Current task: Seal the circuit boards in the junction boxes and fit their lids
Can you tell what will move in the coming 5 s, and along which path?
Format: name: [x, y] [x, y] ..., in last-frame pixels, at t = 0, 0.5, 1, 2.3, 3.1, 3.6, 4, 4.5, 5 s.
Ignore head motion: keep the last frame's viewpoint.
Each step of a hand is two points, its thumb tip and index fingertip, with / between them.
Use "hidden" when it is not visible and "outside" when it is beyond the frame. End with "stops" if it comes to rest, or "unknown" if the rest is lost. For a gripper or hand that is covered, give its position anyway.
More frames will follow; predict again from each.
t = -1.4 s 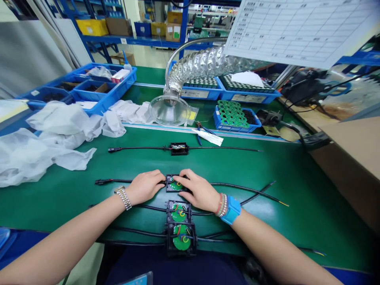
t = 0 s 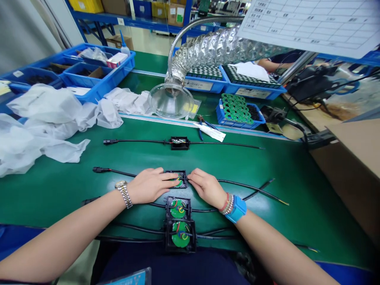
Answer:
black junction box with circuit board and cables: [176, 180] [175, 180] [180, 208] stops
black junction box with circuit board and cables: [179, 143] [179, 143] [179, 143] [181, 164] [182, 167] stops
left hand: [170, 190]/[179, 184] [167, 188]/[179, 180] [157, 210]/[168, 199] [164, 165]/[167, 160] [179, 173]/[178, 172] [177, 179]/[179, 175] [177, 179]/[182, 174] stops
right hand: [190, 180]/[186, 181] [190, 180]/[186, 181] [204, 212]/[195, 205] [202, 165]/[197, 164] [191, 177]/[191, 181] [190, 177]/[182, 176] [196, 169]/[190, 172] [192, 171]/[190, 172] [199, 166]/[195, 168]

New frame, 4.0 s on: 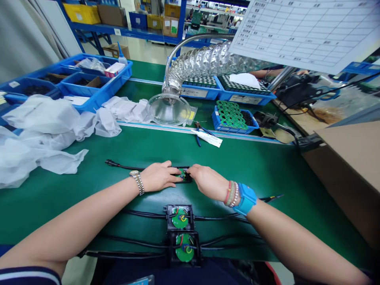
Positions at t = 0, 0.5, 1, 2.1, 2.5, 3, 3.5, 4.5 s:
left hand: [177, 187]/[182, 181] [177, 187]/[181, 181] [177, 185]/[182, 180] [178, 185]/[183, 180] [177, 185]/[183, 180] [177, 185]/[179, 182] [172, 182]/[181, 175] [166, 173]/[166, 177]
right hand: [196, 176]/[191, 179] [192, 178]/[190, 179] [198, 173]/[195, 175] [194, 174]/[193, 178] [193, 174]/[187, 171] [181, 183]/[179, 176] [185, 182]/[179, 178] [183, 182]/[174, 175]

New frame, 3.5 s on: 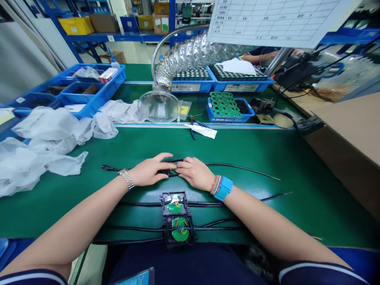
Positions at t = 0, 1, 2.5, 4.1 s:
left hand: [167, 175]/[175, 168] [160, 168]/[162, 171] [163, 169]/[165, 172] [170, 177]/[178, 173]
right hand: [179, 174]/[174, 171] [177, 174]/[169, 169] [181, 176]/[178, 165] [186, 167]/[184, 170]

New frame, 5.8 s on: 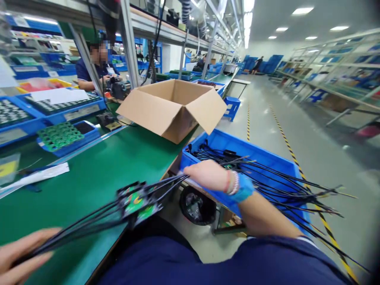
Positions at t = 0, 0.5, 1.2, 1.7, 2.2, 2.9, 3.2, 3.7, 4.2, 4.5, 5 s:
black junction box with circuit board and cables: [131, 196] [236, 165] hidden hidden hidden hidden hidden hidden hidden hidden hidden
right hand: [191, 176]/[191, 178] [278, 187]/[274, 187] [130, 219]/[123, 221] outside outside outside outside outside outside outside outside

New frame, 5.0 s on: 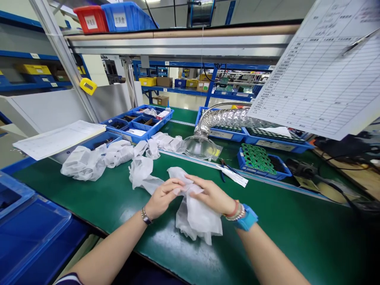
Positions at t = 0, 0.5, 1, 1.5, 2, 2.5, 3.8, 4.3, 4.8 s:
bunch of white plastic bags: [196, 207] [199, 196] [191, 191] [193, 197] [191, 196] [190, 181] hidden hidden [201, 102]
left hand: [179, 190]/[186, 191] [157, 170]/[157, 154] [177, 165]/[180, 167] [152, 152]/[149, 149] [146, 153]/[144, 149] [150, 146]/[148, 147] [149, 47]/[151, 49] [174, 79]/[165, 52] [200, 167]/[202, 152]
right hand: [193, 192]/[186, 183] [214, 174]/[210, 176] [202, 179]/[198, 165] [239, 198]/[230, 200] [232, 193]/[225, 195] [233, 170]/[229, 167] [142, 71]/[148, 63] outside unknown

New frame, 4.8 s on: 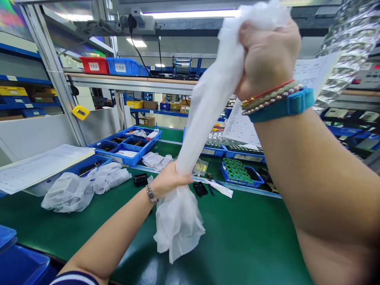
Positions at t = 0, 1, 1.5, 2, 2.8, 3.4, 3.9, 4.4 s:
bunch of white plastic bags: [196, 139] [174, 202] [188, 211] [210, 231] [218, 283] [217, 284] outside [205, 224]
left hand: [197, 182]/[197, 169] [169, 219]/[174, 229] [197, 188]/[195, 182] [209, 220]/[203, 207] outside unknown

